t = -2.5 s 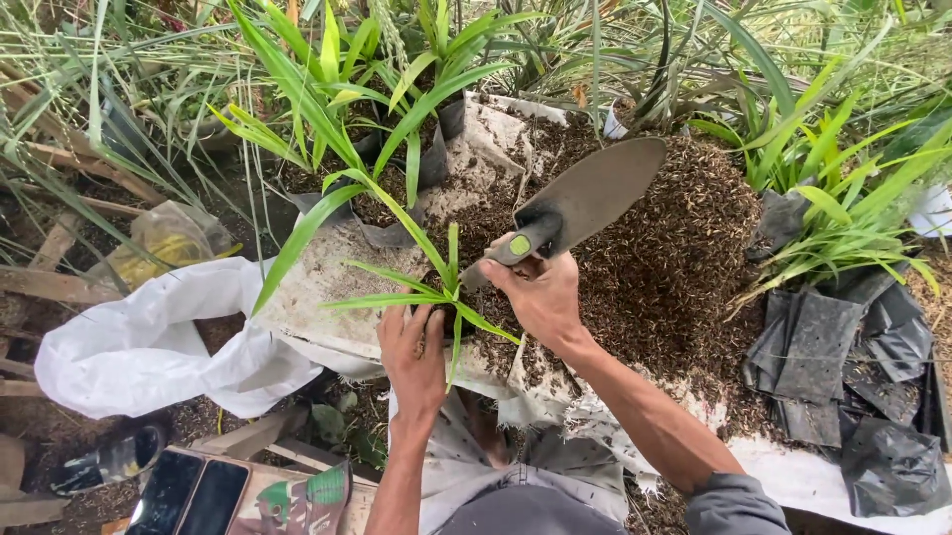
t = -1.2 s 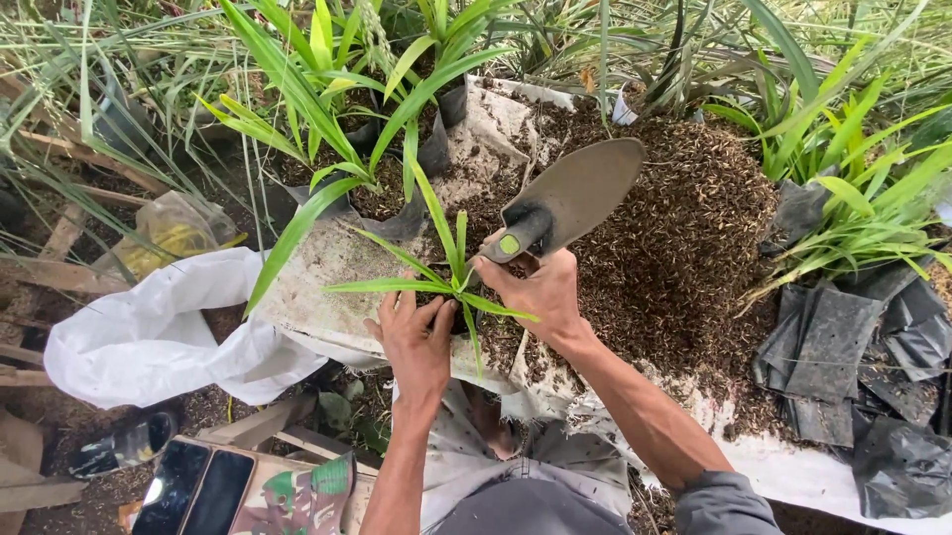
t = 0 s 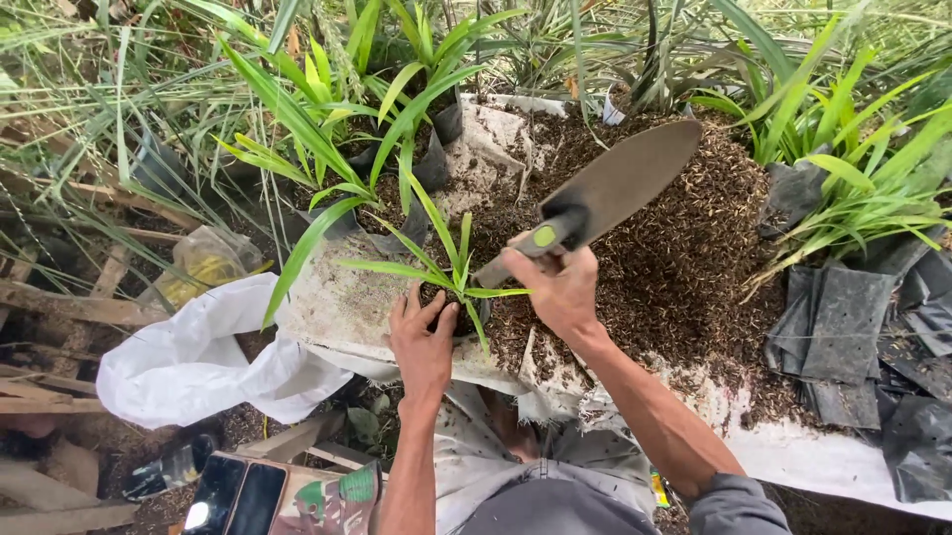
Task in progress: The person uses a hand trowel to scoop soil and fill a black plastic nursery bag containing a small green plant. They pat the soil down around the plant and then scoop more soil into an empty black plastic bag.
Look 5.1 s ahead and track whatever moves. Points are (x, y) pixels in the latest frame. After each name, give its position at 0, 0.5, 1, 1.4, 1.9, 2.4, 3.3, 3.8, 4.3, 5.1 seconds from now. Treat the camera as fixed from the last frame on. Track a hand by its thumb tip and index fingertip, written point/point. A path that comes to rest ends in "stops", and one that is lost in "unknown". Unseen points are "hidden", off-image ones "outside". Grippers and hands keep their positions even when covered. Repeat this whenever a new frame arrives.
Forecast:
metal hand trowel with grey-green handle: (583, 208) (610, 320) (612, 334) (619, 332) (619, 329) (620, 331) (621, 334) (622, 334) (626, 331) (634, 330)
black nursery bag with small green plant: (451, 305) (444, 310) (448, 309) (392, 328) (286, 320) (298, 261) (306, 267) stops
left hand: (455, 299)/(445, 293) (461, 342)/(395, 300) (488, 327)/(408, 295) (435, 341)/(353, 324) (328, 318)/(230, 343) (338, 263)/(248, 272) (350, 265)/(249, 272) (357, 285)/(254, 303) (436, 310)/(388, 293) (340, 293)/(289, 300)
right hand: (506, 260)/(515, 249) (595, 363)/(597, 357) (592, 373)/(599, 386) (598, 372)/(601, 372) (596, 370)/(605, 385) stops

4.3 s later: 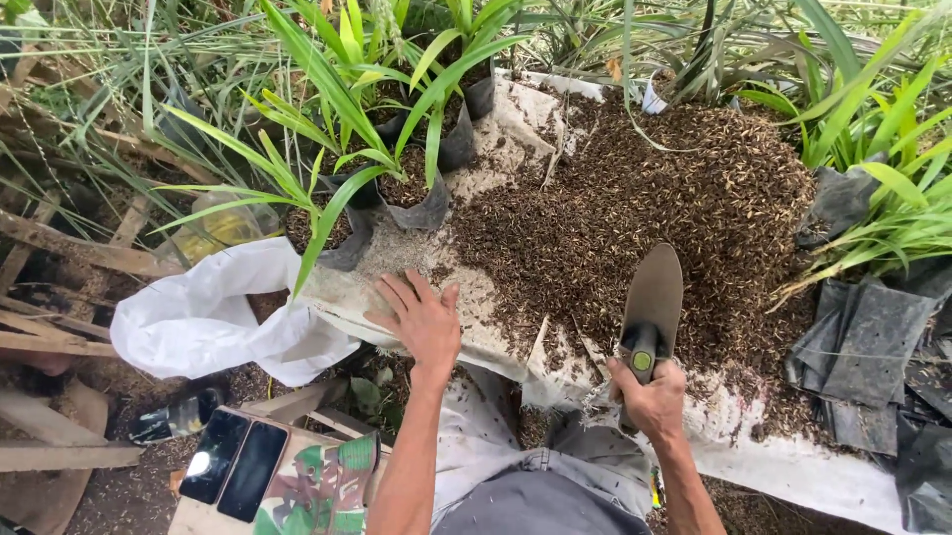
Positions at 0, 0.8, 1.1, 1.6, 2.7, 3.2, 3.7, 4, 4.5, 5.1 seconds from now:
metal hand trowel with grey-green handle: (647, 330) (656, 329) (658, 328) (657, 328) (557, 413) (539, 380) (598, 315) (488, 339) (538, 267) (491, 304)
left hand: (454, 289)/(406, 267) (359, 262)/(307, 264) (356, 252)/(313, 247) (451, 274)/(408, 258) (457, 280)/(456, 266) (454, 281)/(457, 274) (455, 279)/(455, 273) (426, 277)/(436, 261) (436, 277)/(442, 271) (439, 277)/(445, 272)
right hand: (613, 365)/(619, 380) (616, 366)/(623, 383) (617, 364)/(623, 383) (617, 363)/(621, 382) (555, 446)/(567, 462) (538, 373)/(527, 399) (609, 315)/(576, 336) (494, 334)/(481, 360) (546, 265)/(525, 286) (497, 298)/(482, 317)

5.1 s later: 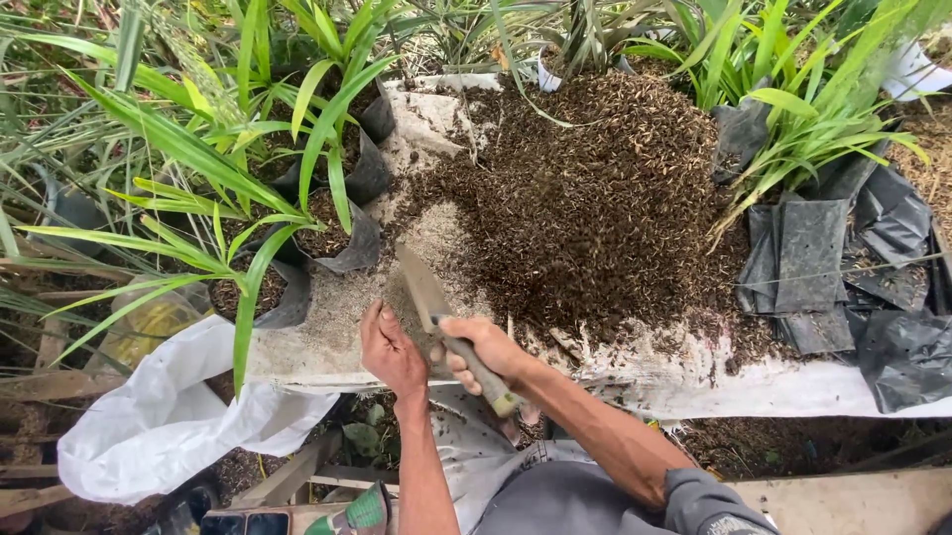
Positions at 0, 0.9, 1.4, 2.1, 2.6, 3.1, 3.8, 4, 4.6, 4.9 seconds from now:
metal hand trowel with grey-green handle: (445, 327) (558, 225) (514, 393) (539, 226) (452, 330) (422, 278) (441, 240) (455, 310) (440, 183) (462, 294)
right hand: (448, 319)/(439, 341) (576, 223)/(544, 244) (511, 403)/(504, 411) (555, 233)/(530, 244) (458, 323)/(455, 345) (434, 274)/(420, 302) (450, 246)/(427, 257) (464, 307)/(439, 326) (446, 185)/(428, 195) (471, 297)/(449, 311)

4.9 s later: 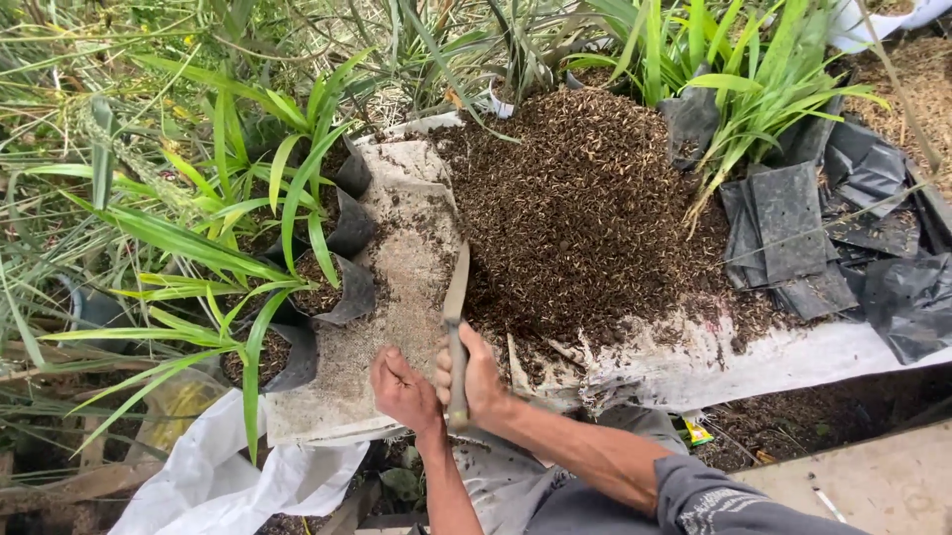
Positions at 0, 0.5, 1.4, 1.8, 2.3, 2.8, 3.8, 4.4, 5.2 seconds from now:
metal hand trowel with grey-green handle: (454, 324) (445, 330) (546, 242) (513, 334) (581, 234) (610, 230) (614, 223) stops
empty black plastic nursery bag: (788, 221) (788, 221) (788, 221) (788, 221) (788, 221) (788, 221) (797, 226) (804, 226) (545, 374)
left hand: (391, 351)/(400, 349) (391, 352)/(402, 349) (392, 354)/(402, 352) (398, 352)/(417, 374) (400, 356)/(415, 374) (404, 354)/(417, 366) (405, 352)/(421, 372) (406, 355)/(420, 371) (514, 401)/(483, 340)
right hand: (459, 326)/(441, 344) (449, 344)/(450, 357) (553, 261)/(539, 286) (519, 357)/(516, 366) (612, 255)/(569, 261) (618, 252)/(608, 255) (774, 258)/(845, 232) (828, 252)/(832, 230) (595, 372)/(586, 356)

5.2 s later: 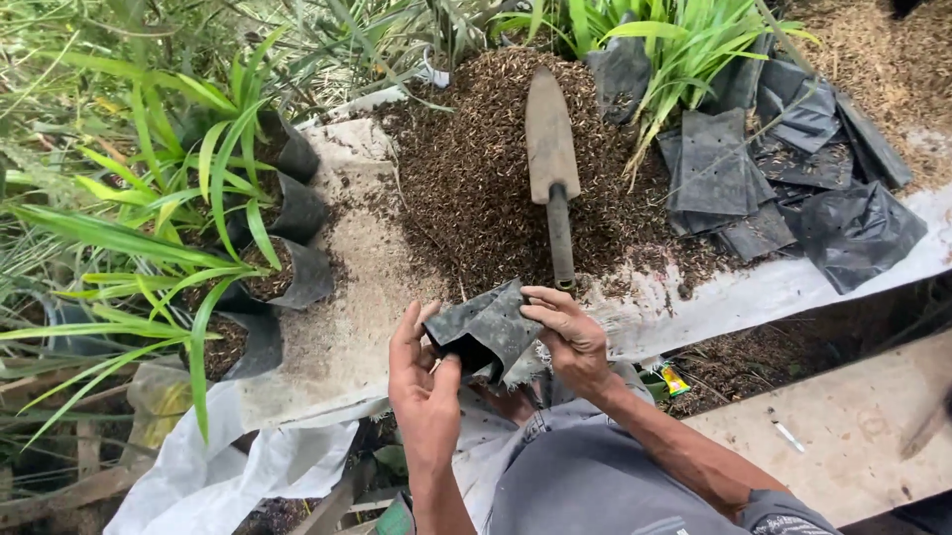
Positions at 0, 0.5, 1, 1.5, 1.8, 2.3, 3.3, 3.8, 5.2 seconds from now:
metal hand trowel with grey-green handle: (555, 181) (555, 181) (555, 181) (555, 181) (555, 181) (555, 181) (555, 181) (628, 172) (469, 343)
empty black plastic nursery bag: (485, 330) (449, 354) (457, 333) (468, 328) (469, 354) (477, 361) (439, 379) (422, 392) (401, 423)
left hand: (449, 357)/(416, 302) (412, 366)/(406, 341) (469, 371)/(453, 347) (498, 385)/(485, 366) (417, 360)/(389, 324) (426, 370)/(430, 337) (410, 385)/(441, 357) (402, 387)/(436, 360) (389, 416)/(405, 388)
right hand: (538, 325)/(525, 310) (502, 341)/(490, 319) (467, 365)/(456, 367) (457, 363)/(450, 364) (462, 374)/(455, 374) (457, 363)/(453, 364) (583, 256)/(536, 215) (589, 238)/(590, 219) (473, 359)/(465, 337)

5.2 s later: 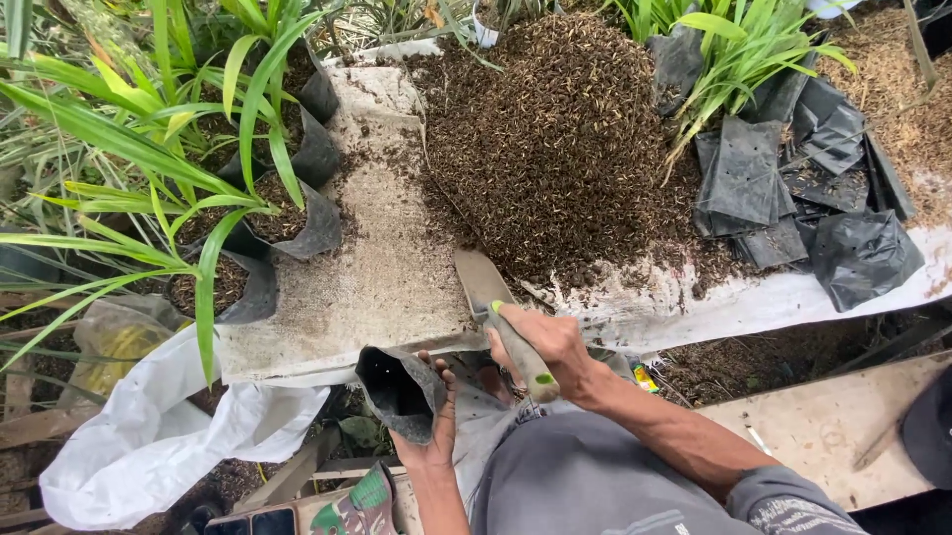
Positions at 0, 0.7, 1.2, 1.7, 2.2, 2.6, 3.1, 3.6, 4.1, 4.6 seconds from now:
metal hand trowel with grey-green handle: (500, 315) (421, 223) (488, 266) (462, 226) (504, 240) (436, 297) (444, 297) (620, 306) (623, 246) (593, 207)
empty black plastic nursery bag: (402, 392) (401, 399) (400, 386) (396, 380) (397, 301) (409, 323) (406, 310) (379, 300) (388, 299) (407, 275)
left hand: (390, 383)/(409, 357) (392, 392)/(408, 365) (387, 374)/(410, 349) (386, 370)/(404, 344) (360, 308)/(390, 284) (357, 314)/(387, 288) (352, 326)/(381, 300) (361, 308)/(384, 282) (371, 299)/(392, 274) (378, 281)/(411, 261)
right hand: (500, 332)/(496, 309) (413, 235)/(427, 210) (481, 297)/(486, 266) (448, 255)/(456, 224) (525, 264)/(515, 241) (448, 314)/(438, 314) (452, 314)/(452, 314) (630, 351)/(633, 319) (624, 291)/(627, 266) (580, 244)/(585, 227)

